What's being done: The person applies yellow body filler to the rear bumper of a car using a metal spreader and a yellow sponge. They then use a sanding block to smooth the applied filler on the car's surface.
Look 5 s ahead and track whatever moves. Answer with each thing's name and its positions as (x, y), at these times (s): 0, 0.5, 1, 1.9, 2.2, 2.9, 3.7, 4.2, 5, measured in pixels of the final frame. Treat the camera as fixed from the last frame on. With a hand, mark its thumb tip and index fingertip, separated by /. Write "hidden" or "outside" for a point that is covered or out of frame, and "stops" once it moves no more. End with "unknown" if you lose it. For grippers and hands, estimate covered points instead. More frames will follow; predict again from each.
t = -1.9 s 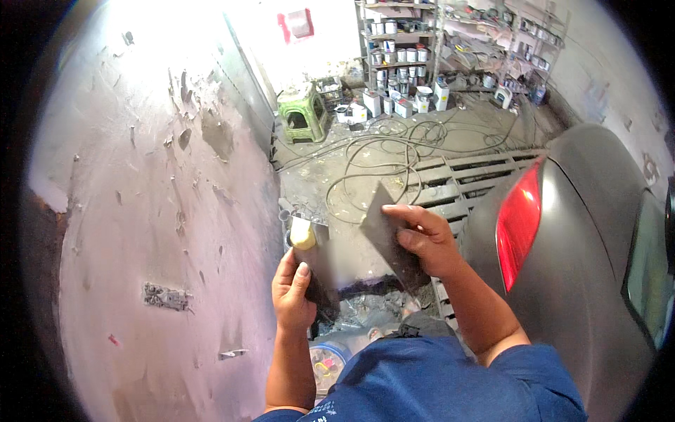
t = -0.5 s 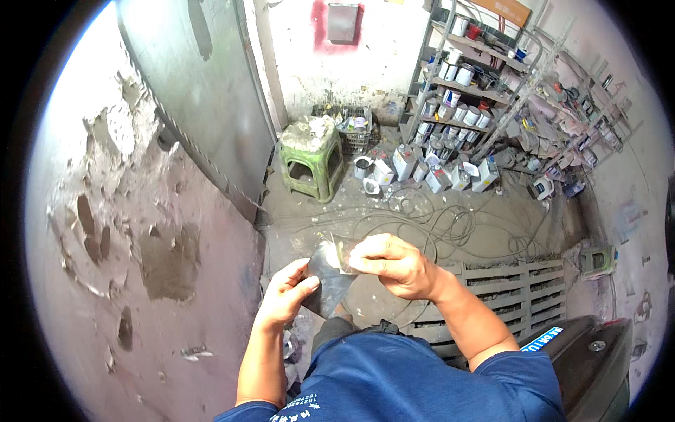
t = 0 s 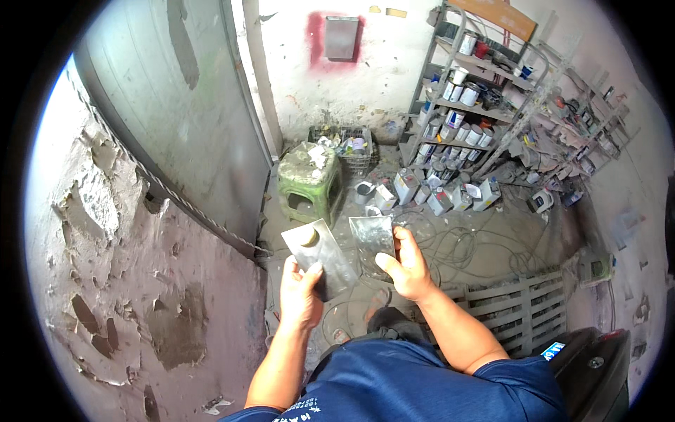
shiny metal spreader: (321, 258) (347, 185) (389, 162) (355, 96) (344, 82) (332, 98) (322, 118) (306, 156) (316, 169)
dark metal spreader: (373, 246) (373, 173) (406, 143) (388, 117) (362, 99) (345, 81) (348, 78) (351, 68) (356, 124)
lump of yellow body filler: (306, 236) (335, 170) (378, 146) (346, 87) (343, 78) (337, 86) (337, 77) (343, 72) hidden
left hand: (322, 267)/(310, 248) (349, 188)/(338, 180) (387, 163)/(381, 154) (353, 97)/(348, 91) (343, 86)/(345, 82) (330, 97)/(333, 95) (315, 116)/(318, 117) (302, 157)/(302, 156) (311, 171)/(312, 169)
right hand: (381, 252)/(381, 235) (382, 186)/(373, 173) (412, 135)/(410, 138) (388, 112)/(387, 115) (364, 96)/(369, 96) (356, 88)/(348, 78) (352, 79)/(353, 74) (352, 71)/(353, 64) (363, 126)/(359, 122)

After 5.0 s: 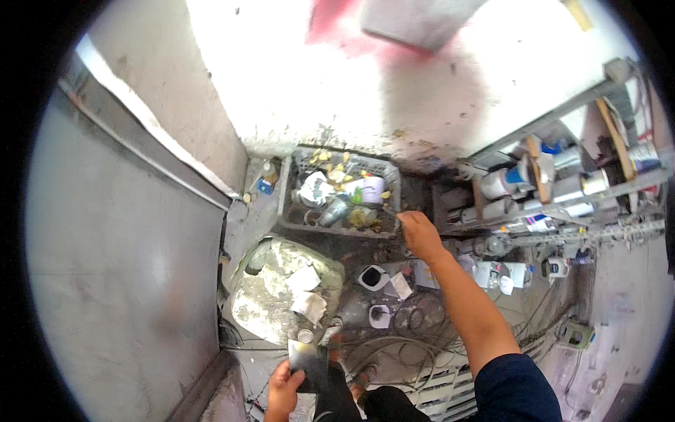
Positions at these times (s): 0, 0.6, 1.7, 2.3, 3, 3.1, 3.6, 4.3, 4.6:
shiny metal spreader: (309, 365) (412, 355) outside hidden outside hidden outside outside outside
dark metal spreader: (394, 215) (524, 383) outside outside outside outside (542, 408) outside hidden
left hand: (301, 375)/(301, 360) (393, 369)/(408, 330) outside unknown
right hand: (409, 227)/(401, 215) (532, 386)/(550, 397) outside outside outside outside/(537, 419) (560, 397)/(554, 384) outside/(582, 413) unknown

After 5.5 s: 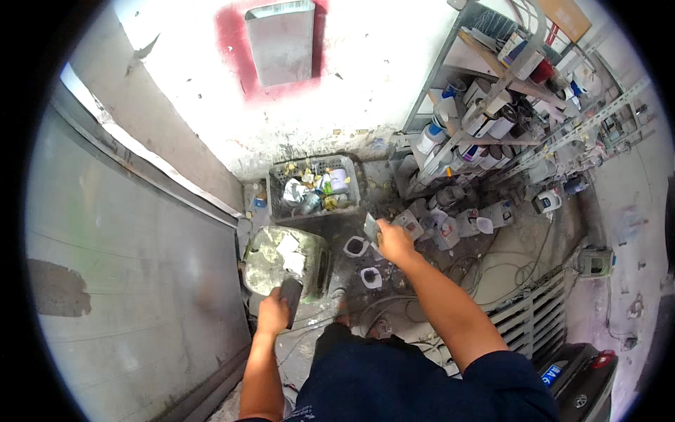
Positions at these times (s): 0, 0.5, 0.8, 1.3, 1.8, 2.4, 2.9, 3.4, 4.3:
shiny metal spreader: (290, 301) (299, 265) (311, 265) (310, 292) (326, 258) (367, 270) (360, 277) (356, 302) (368, 279)
dark metal spreader: (372, 231) (368, 244) (358, 259) (329, 285) (379, 289) (407, 301) (398, 284) (402, 282) (416, 313)
left hand: (284, 299)/(281, 291) (293, 261)/(315, 246) (305, 258)/(331, 258) (313, 266)/(332, 275) (322, 258)/(320, 241) (356, 281)/(337, 250) (361, 294)/(357, 259) (354, 304)/(357, 266) (367, 309)/(378, 276)
right hand: (381, 232)/(381, 222) (376, 238)/(376, 226) (359, 252)/(366, 245) (342, 282)/(349, 271) (386, 281)/(386, 272) (413, 278)/(403, 277) (407, 277)/(408, 267) (415, 281)/(424, 259) (429, 297)/(422, 267)

